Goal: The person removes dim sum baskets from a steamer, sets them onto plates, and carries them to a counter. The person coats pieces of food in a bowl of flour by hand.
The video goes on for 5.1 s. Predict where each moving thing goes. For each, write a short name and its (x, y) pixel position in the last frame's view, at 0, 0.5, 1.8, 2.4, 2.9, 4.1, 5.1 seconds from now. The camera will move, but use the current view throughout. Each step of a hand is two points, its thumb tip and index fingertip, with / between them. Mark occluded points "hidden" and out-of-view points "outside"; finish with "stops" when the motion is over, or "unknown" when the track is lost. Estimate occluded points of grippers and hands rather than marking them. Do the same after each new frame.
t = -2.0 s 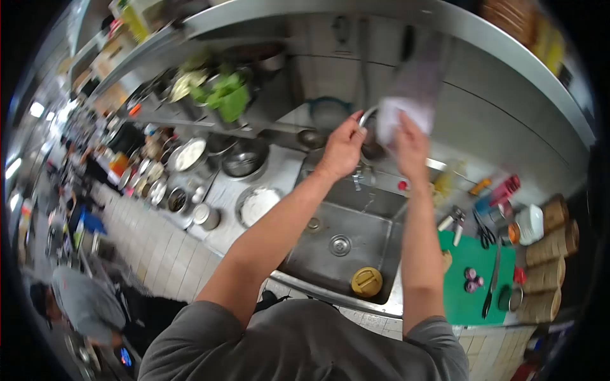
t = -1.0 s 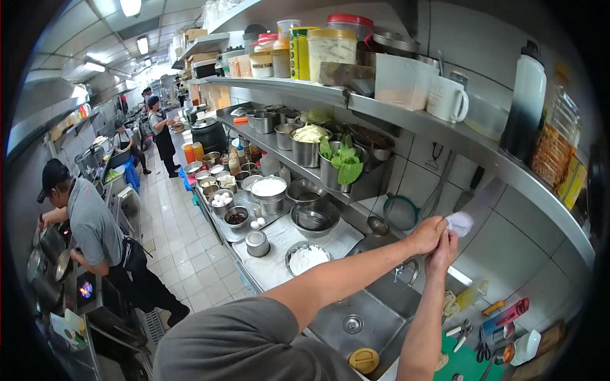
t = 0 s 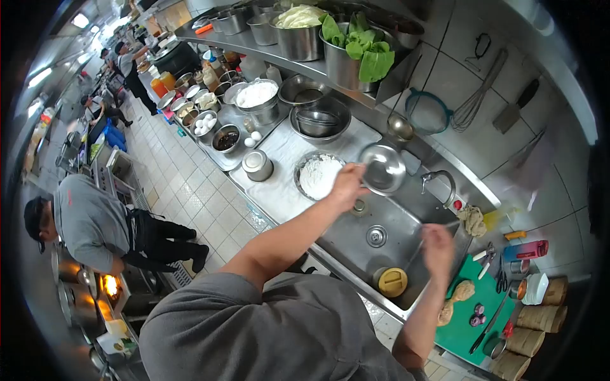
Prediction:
small steel bowl: (382, 169) (311, 140) (307, 166) stops
steel bowl of flour: (319, 175) (324, 182) outside outside outside (432, 372) (385, 304)
gray trash bin with plastic liner: hidden hidden (436, 334) (434, 310) (428, 343) (413, 350) (413, 350)
left hand: (363, 166)/(367, 168) (287, 145)/(290, 145) (417, 339)/(413, 340) (435, 293)/(434, 293) (407, 355)/(405, 355) (256, 354)/(254, 348) (253, 183)/(246, 168)
right hand: (428, 232)/(425, 229) (339, 197)/(340, 198) outside outside outside (444, 369)/(444, 368) (388, 333)/(391, 331)

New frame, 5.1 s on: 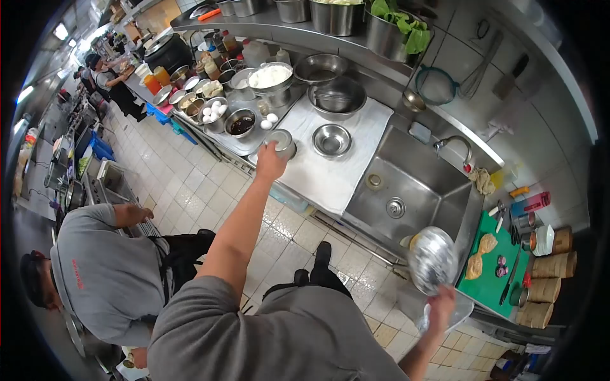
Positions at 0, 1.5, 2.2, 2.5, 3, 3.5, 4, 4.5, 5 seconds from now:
small steel bowl: (332, 141) (385, 162) (350, 148) stops
steel bowl of flour: (432, 260) (326, 186) stops
large plastic flour jar with red handle: hidden hidden outside outside outside outside outside hidden (181, 49)
red jar lid: hidden hidden outside outside outside outside hidden hidden (184, 12)
left hand: (286, 159)/(276, 145) (369, 156)/(364, 155) (219, 90)/(226, 85) (167, 92)/(172, 89) (153, 102)/(157, 99) (151, 102)/(156, 100) (151, 105)/(156, 102) (147, 93)/(159, 83) (141, 68)/(173, 51)
right hand: (438, 289)/(440, 287) (412, 177)/(425, 172) outside unknown

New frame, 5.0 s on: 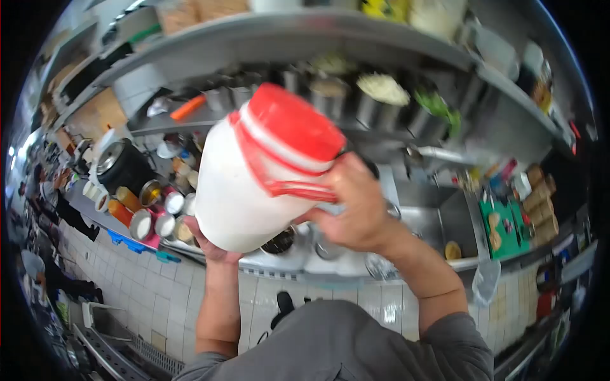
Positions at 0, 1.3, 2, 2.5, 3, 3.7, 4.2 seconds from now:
large plastic flour jar with red handle: (253, 181) (370, 278) (382, 267) (385, 263) (381, 261) (381, 276) (401, 222)
red jar lid: (295, 122) (412, 305) (416, 299) (417, 299) (414, 296) (459, 291) (443, 182)
left hand: (183, 223)/(220, 181) (343, 279)/(350, 273) (374, 256)/(376, 257) (386, 248)/(368, 252) (372, 244)/(368, 249) (361, 295)/(379, 276) (370, 258)/(382, 226)
right hand: (306, 212)/(313, 176) (406, 316)/(398, 289) (413, 297)/(398, 286) (415, 292)/(400, 286) (415, 288)/(399, 281) (457, 297)/(448, 272) (464, 210)/(448, 175)

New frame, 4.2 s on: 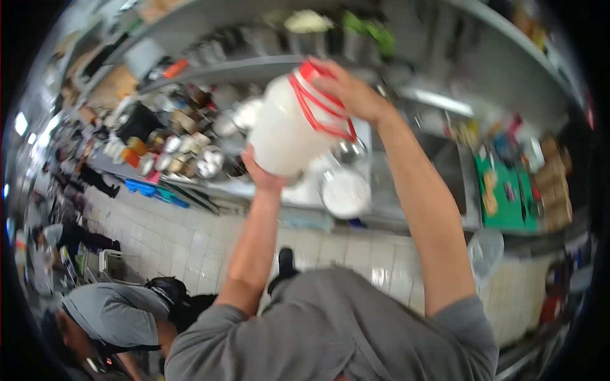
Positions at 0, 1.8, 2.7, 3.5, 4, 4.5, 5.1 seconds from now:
steel bowl of flour: (345, 193) (345, 193) (358, 189) (325, 192) stops
small clear plastic food bag: (490, 203) (490, 203) (490, 203) (490, 200) (480, 197) (418, 196) (330, 194)
left hand: (246, 146)/(270, 125) (199, 171)/(210, 168) (338, 195)/(342, 188) (307, 201)/(304, 197) (432, 186)/(430, 188) (412, 183)/(420, 184) (322, 180)/(328, 180)
right hand: (312, 86)/(311, 63) (198, 14)/(209, 12) (382, 198)/(384, 190) (480, 199)/(481, 199) (489, 188)/(489, 185) (440, 178)/(442, 176) (345, 192)/(332, 172)

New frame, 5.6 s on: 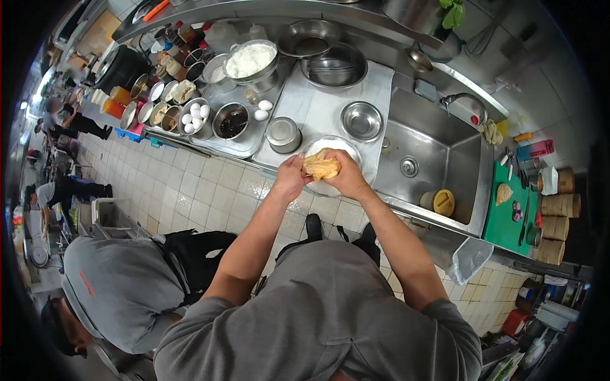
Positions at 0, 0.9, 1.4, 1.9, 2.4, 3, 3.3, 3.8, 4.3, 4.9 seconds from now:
steel bowl of flour: (333, 162) (333, 162) (333, 162) (333, 162) (333, 162) (340, 170) (409, 167) (460, 181) (455, 178) (451, 173)
small clear plastic food bag: (321, 167) (333, 162) (365, 175) (510, 261) hidden hidden hidden hidden hidden hidden
clump of marinated meat pieces: hidden (330, 166) (338, 171) (344, 169) (344, 169) (344, 172) (402, 176) (454, 190) (450, 188) (445, 182)
left hand: (301, 153)/(309, 157) (298, 146)/(316, 149) (321, 157)/(336, 156) (484, 238)/(482, 240) (362, 207)/(363, 206) (330, 195)/(326, 189) (392, 187)/(387, 179) (451, 194)/(445, 187) (445, 189)/(440, 181) (438, 187)/(434, 181)
right hand: (325, 176)/(329, 158) (349, 172)/(346, 159) (357, 163)/(354, 158) (491, 266)/(493, 266) (494, 240)/(494, 239) (362, 165)/(355, 153) (418, 182)/(418, 164) (470, 191)/(470, 176) (467, 188)/(466, 176) (481, 170)/(479, 166)

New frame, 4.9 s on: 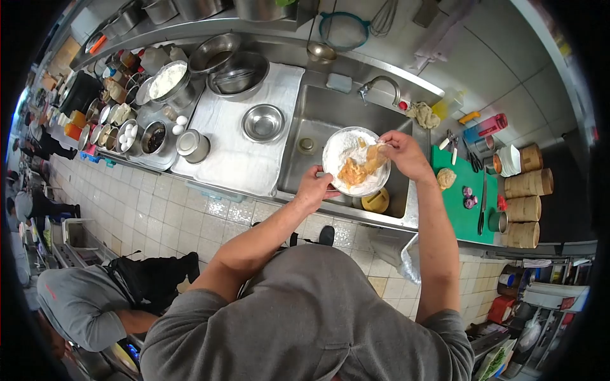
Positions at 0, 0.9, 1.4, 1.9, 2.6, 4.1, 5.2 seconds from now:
clump of marinated meat pieces: (354, 172) (352, 176) (356, 185) stops
single marinated meat slice: (376, 154) (357, 145) (355, 155) (361, 153) (361, 151) (356, 156) (354, 156)
right hand: (380, 149)/(379, 146) (360, 148)/(362, 142) (360, 162)/(363, 150) (373, 156)/(377, 150) (372, 156)/(374, 146) (365, 155)/(370, 147) (362, 157)/(358, 149)

